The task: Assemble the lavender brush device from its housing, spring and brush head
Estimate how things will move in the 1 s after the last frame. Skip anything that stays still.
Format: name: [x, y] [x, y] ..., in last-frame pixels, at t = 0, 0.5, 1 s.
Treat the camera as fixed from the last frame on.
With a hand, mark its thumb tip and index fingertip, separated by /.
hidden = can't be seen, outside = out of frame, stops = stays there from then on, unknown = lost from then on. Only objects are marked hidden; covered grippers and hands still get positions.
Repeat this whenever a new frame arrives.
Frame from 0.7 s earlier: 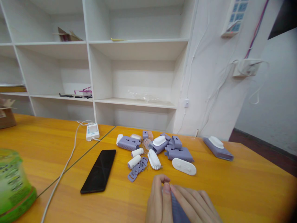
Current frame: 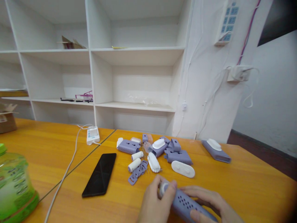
lavender housing with translucent end: [186, 204] [175, 199] [173, 196]
left hand: [173, 181]/[170, 189] [163, 175]/[160, 184] [149, 168]/[150, 163]

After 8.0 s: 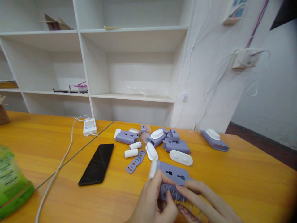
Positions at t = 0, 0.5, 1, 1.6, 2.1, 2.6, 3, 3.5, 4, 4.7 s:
metal coil spring: hidden [195, 207] [194, 208] [193, 210] [199, 204] [194, 179] [226, 191] [214, 179] [219, 177] [211, 170]
lavender slotted plate: [171, 193] [175, 192] [174, 191] [177, 188] [177, 186] [181, 197] [219, 209] [210, 191] [214, 188] [209, 184]
left hand: [173, 197]/[172, 190] [178, 202]/[177, 187] [178, 193]/[177, 185] [182, 195]/[180, 177] [178, 187]/[177, 177] [180, 198]/[179, 188] [180, 204]/[182, 201] [174, 201]/[172, 171] [136, 156]/[135, 157] [135, 149]/[134, 144]

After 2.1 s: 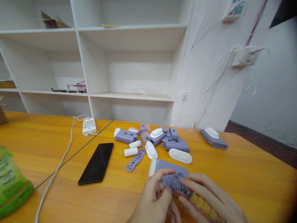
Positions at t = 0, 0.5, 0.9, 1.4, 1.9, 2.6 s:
metal coil spring: [197, 201] [192, 177] [224, 188] [213, 176] [217, 174] [210, 168]
lavender slotted plate: [175, 183] [180, 194] [217, 206] [208, 188] [212, 185] [208, 182]
left hand: [177, 184]/[176, 175] [179, 196]/[178, 186] [179, 201]/[180, 198] [173, 199]/[171, 169] [136, 155]/[135, 156] [134, 148]/[133, 143]
right hand: [185, 200]/[182, 183] [190, 185]/[186, 176] [220, 163]/[217, 179] [196, 165]/[193, 165] [206, 157]/[199, 160] [209, 157]/[198, 153]

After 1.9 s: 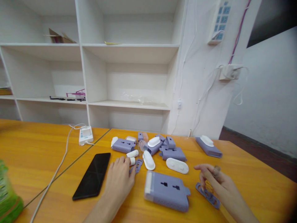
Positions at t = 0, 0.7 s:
metal coil spring: [212, 183] [205, 177]
left hand: [133, 165]/[132, 166] [132, 158]/[131, 153]
right hand: [201, 166]/[195, 169] [203, 166]/[194, 162]

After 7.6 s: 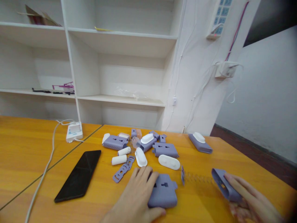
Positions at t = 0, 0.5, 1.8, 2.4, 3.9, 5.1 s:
lavender housing with translucent end: [159, 190] [159, 192] [165, 203] [164, 198] [148, 192] [156, 195]
metal coil spring: [200, 180] [195, 189] hidden hidden hidden hidden
lavender slotted plate: [183, 175] [179, 189] hidden hidden hidden hidden
lavender end cap: [226, 185] [222, 196] hidden [200, 202] [181, 196] [180, 199]
left hand: [164, 218]/[161, 180] [163, 222]/[162, 183] outside/[168, 190] outside/[174, 186] [170, 197]/[170, 183] [163, 222]/[162, 178]
right hand: [226, 180]/[223, 178] [221, 186]/[216, 184] unknown

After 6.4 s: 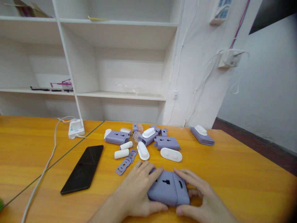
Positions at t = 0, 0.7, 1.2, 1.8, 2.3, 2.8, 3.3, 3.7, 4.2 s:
lavender housing with translucent end: [159, 187] [159, 187] [163, 187] [164, 191] [164, 191] [164, 191] [166, 193] stops
lavender end cap: [181, 189] [179, 189] [182, 189] [186, 193] [186, 193] [186, 193] [187, 194] [186, 195] [186, 196]
white oval brush head: [171, 155] [171, 155] [170, 154] [162, 168] [166, 169] [168, 175] [167, 178] [168, 177] [166, 180]
left hand: [167, 216]/[165, 170] [170, 216]/[164, 173] [167, 209]/[164, 172] [161, 167]/[157, 155] [162, 173]/[159, 160] [163, 180]/[158, 160] [162, 192]/[161, 167] [163, 209]/[160, 165] [162, 214]/[159, 171]
right hand: [178, 209]/[173, 172] [176, 203]/[173, 172] [174, 159]/[172, 151] [172, 172]/[164, 164] [174, 174]/[169, 172] [178, 189]/[169, 159] [173, 194]/[168, 175] [174, 191]/[171, 169] [169, 192]/[165, 178]

